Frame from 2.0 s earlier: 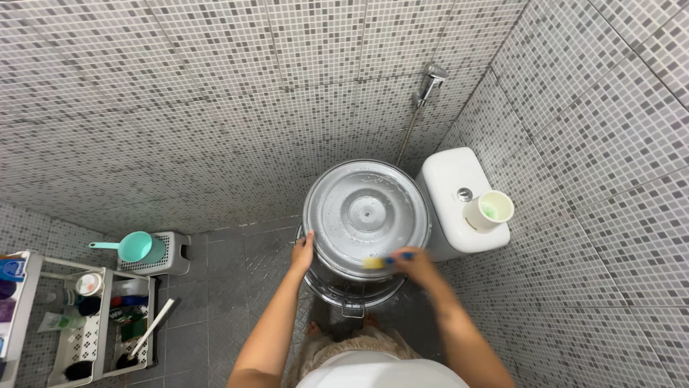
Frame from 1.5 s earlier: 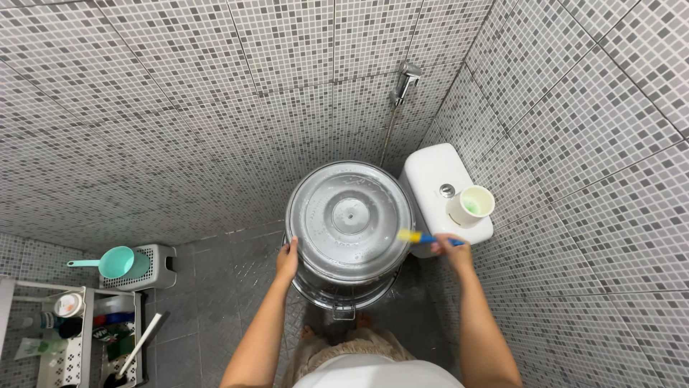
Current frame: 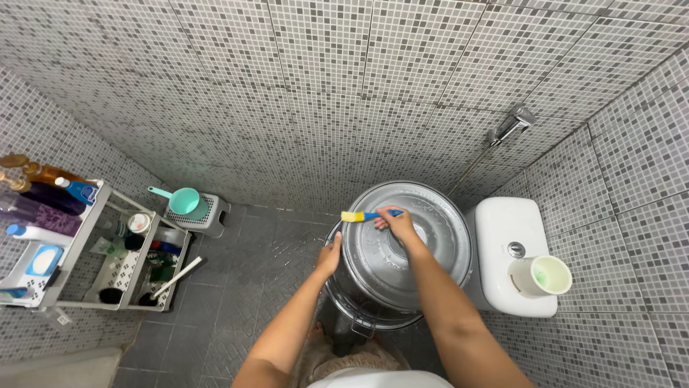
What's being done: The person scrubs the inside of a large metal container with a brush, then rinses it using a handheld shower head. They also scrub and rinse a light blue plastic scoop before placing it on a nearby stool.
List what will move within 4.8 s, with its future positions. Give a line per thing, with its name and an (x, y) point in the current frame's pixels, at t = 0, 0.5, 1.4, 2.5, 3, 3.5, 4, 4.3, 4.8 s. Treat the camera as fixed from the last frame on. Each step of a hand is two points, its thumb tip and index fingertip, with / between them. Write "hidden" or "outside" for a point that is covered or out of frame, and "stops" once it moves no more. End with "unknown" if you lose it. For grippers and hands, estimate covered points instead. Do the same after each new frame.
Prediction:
blue and yellow brush: (370, 216) (369, 245) (484, 311) (473, 229) (396, 208) (376, 226) (465, 277) (479, 268) (473, 247)
right hand: (381, 207)/(379, 208) (381, 238)/(378, 240) (492, 304)/(488, 305) (478, 228)/(476, 226) (401, 204)/(398, 205) (387, 218)/(383, 218) (470, 263)/(465, 266) (488, 256)/(484, 259) (484, 238)/(477, 240)

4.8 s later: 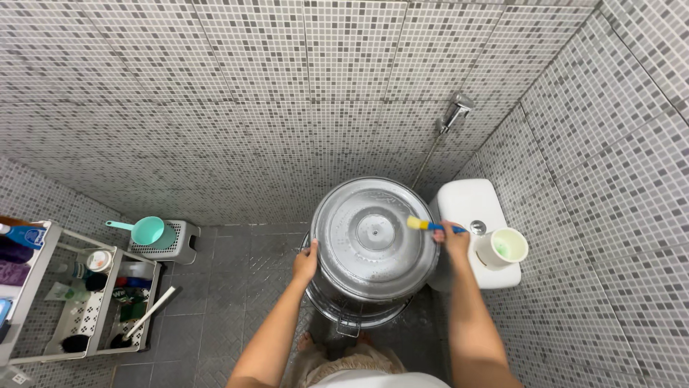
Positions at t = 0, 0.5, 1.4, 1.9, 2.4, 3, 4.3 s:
blue and yellow brush: (435, 226) (370, 251) (392, 215) (382, 248) (389, 236) (391, 221) (436, 234)
right hand: (443, 216)/(438, 219) (373, 241)/(373, 245) (401, 207)/(394, 207) (384, 236)/(381, 241) (399, 226)/(393, 228) (397, 219)/(392, 220) (434, 224)/(434, 231)

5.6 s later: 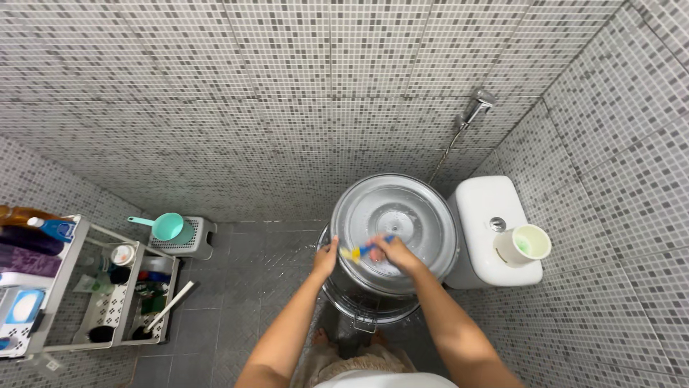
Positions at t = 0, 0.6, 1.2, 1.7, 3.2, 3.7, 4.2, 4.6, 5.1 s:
blue and yellow brush: (367, 248) (384, 193) (368, 219) (415, 277) (382, 205) (371, 233) (411, 254) (456, 260) (425, 200)
right hand: (374, 239)/(368, 245) (389, 187)/(382, 187) (373, 215)/(366, 218) (420, 267)/(416, 271) (390, 198)/(384, 199) (376, 225)/(372, 228) (416, 252)/(411, 250) (461, 254)/(455, 254) (436, 215)/(423, 202)

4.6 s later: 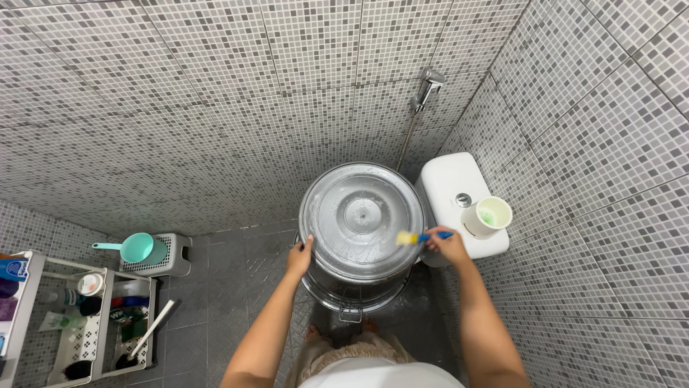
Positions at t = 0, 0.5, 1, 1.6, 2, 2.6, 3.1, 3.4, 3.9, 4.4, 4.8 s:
blue and yellow brush: (423, 237) (387, 184) (362, 200) (333, 219) (345, 181) (383, 167) (355, 161) (355, 160) (335, 251) (416, 225) (445, 214)
right hand: (427, 231)/(422, 231) (400, 197)/(386, 186) (389, 255)/(396, 257) (343, 207)/(334, 212) (354, 169)/(345, 173) (387, 154)/(386, 159) (367, 147)/(367, 150) (365, 147)/(364, 153) (328, 246)/(331, 244) (398, 236)/(398, 233) (450, 209)/(447, 207)

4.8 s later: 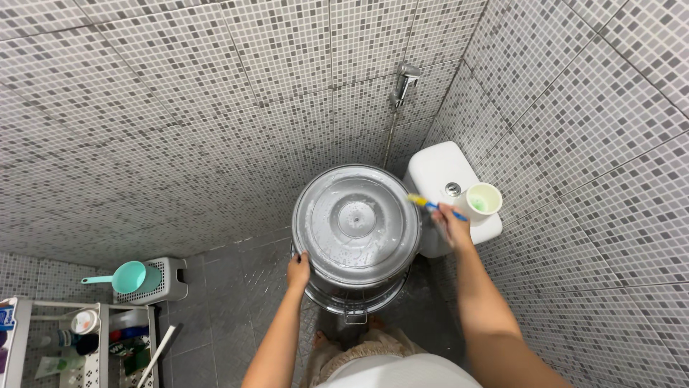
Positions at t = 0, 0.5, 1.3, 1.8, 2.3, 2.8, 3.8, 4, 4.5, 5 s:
blue and yellow brush: (436, 208) (441, 239) (329, 213) (325, 187) (377, 168) (421, 195) (397, 277) (361, 264) (331, 244) (418, 246)
left hand: (305, 246)/(297, 249) (304, 246)/(296, 250) (303, 246)/(298, 242) (306, 243)/(300, 247) (304, 246)/(297, 246) (304, 246)/(294, 245) (304, 262)/(299, 251) (308, 267)/(303, 255) (308, 272)/(304, 276) (275, 284)/(246, 271)
right hand: (440, 202)/(438, 201) (443, 234)/(438, 232) (337, 213)/(336, 212) (325, 191)/(325, 190) (380, 162)/(384, 164) (426, 189)/(428, 191) (403, 273)/(402, 275) (369, 258)/(369, 258) (335, 237)/(335, 236) (419, 240)/(420, 239)

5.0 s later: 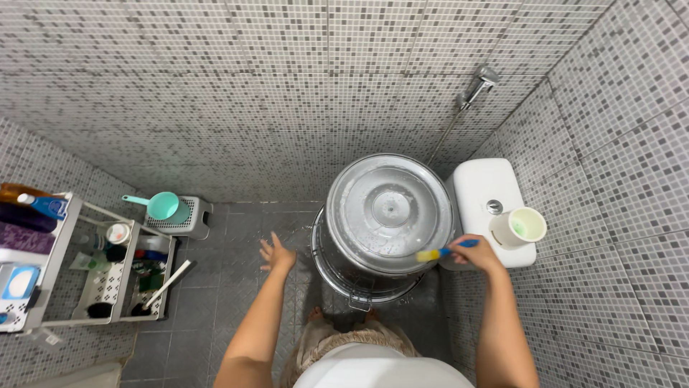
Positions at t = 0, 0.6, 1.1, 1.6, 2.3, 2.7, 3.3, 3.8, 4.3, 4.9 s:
blue and yellow brush: (447, 250) (429, 229) (446, 187) (361, 216) (438, 235) (446, 209) (459, 208) (369, 231) (427, 165) (444, 239)
left hand: (296, 247)/(271, 227) (322, 226)/(308, 218) (310, 222)/(312, 234) (326, 222)/(330, 227) (330, 221)/(330, 226) (329, 220)/(329, 227) (330, 221)/(331, 228) (330, 216)/(333, 229) (333, 215)/(333, 224) (330, 218)/(331, 230)
right hand: (451, 244)/(451, 244) (441, 219)/(440, 220) (448, 180)/(449, 181) (364, 207)/(367, 212) (450, 224)/(448, 225) (455, 202)/(454, 203) (461, 204)/(464, 210) (376, 227)/(374, 226) (429, 156)/(430, 158) (444, 238)/(445, 242)

